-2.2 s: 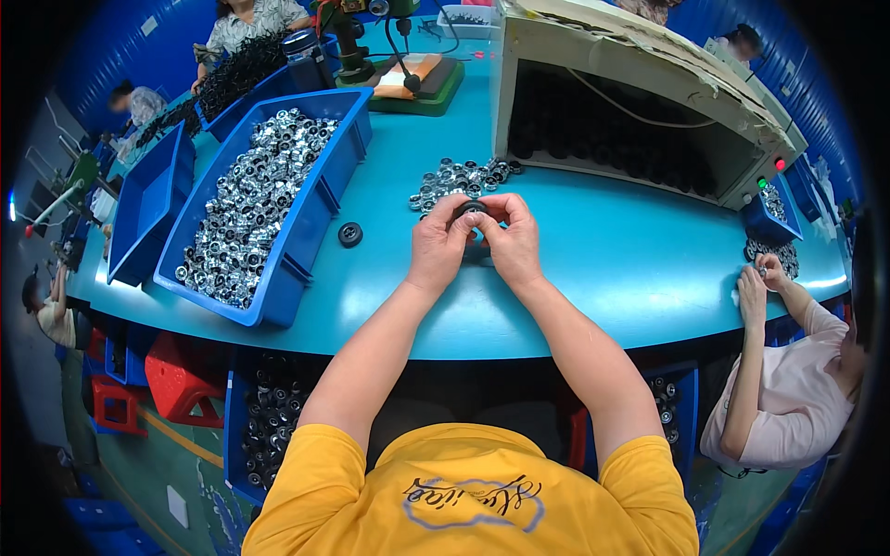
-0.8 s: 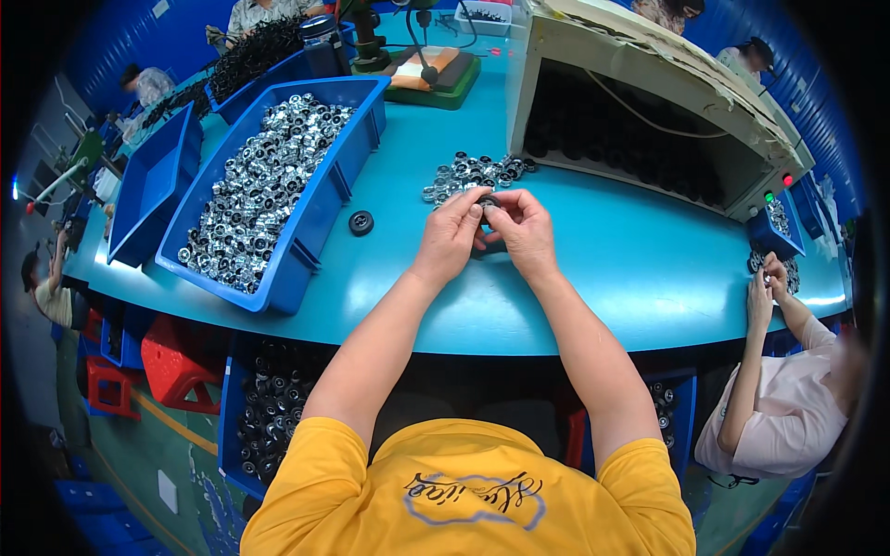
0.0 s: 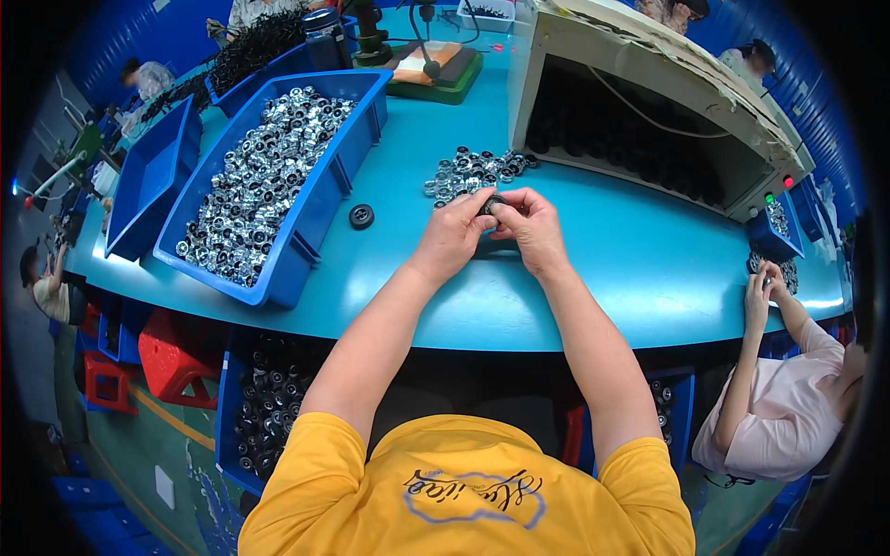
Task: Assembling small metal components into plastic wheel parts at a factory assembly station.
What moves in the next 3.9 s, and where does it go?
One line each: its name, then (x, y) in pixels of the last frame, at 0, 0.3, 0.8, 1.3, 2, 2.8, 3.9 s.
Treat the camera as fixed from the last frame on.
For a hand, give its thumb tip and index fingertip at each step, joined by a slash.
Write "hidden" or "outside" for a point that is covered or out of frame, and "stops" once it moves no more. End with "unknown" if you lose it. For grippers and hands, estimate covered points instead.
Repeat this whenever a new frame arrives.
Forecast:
black wheel with chrome hub: (492, 207) (498, 206) (495, 206) (493, 204) (486, 208) (489, 200) (473, 203)
left hand: (490, 217)/(496, 189) (488, 220)/(498, 192) (500, 223)/(500, 188) (499, 225)/(500, 186) (480, 198)/(487, 193) (497, 219)/(495, 183) (494, 222)/(481, 187)

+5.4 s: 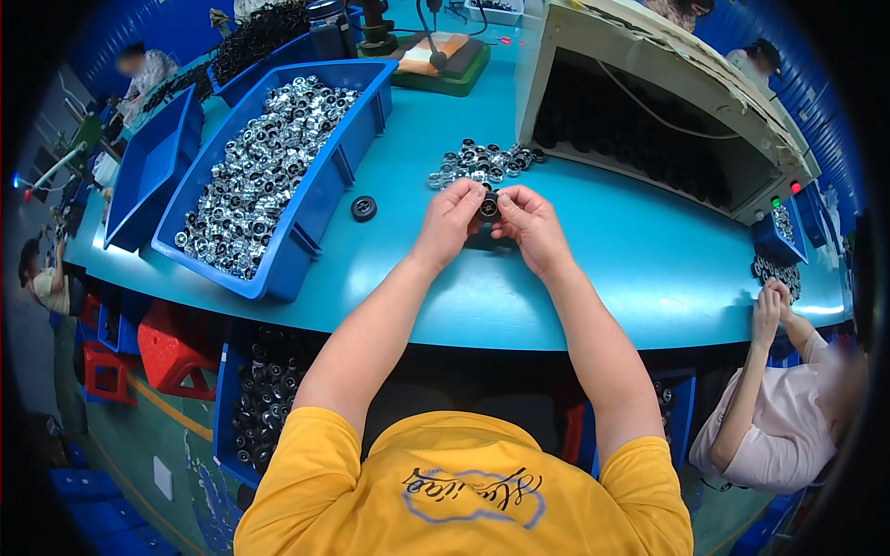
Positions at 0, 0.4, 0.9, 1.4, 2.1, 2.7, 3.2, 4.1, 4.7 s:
black wheel with chrome hub: (488, 207) (500, 199) (497, 199) (441, 190) (379, 184) stops
black rubber tire: hidden hidden hidden hidden hidden hidden (537, 188) (497, 177) (493, 192)
black rubber tire: hidden hidden hidden hidden hidden hidden (550, 160) (574, 193) (574, 193)
chrome wheel hub: hidden hidden hidden (498, 197) (518, 199) (517, 197) (517, 197) hidden hidden
left hand: (480, 190)/(488, 200) (503, 215)/(506, 185) (504, 221)/(501, 180) (409, 178)/(395, 150) (481, 201)/(483, 190) (488, 211)/(498, 206) (499, 205)/(502, 190) (489, 188)/(491, 182) (491, 205)/(484, 207)
right hand: (500, 196)/(493, 200) (513, 188)/(502, 190) (519, 182)/(505, 188) (543, 169)/(530, 176) (510, 207)/(518, 193) (569, 131)/(564, 110) (544, 173)/(544, 167) (494, 196)/(496, 190) (496, 201)/(496, 204)

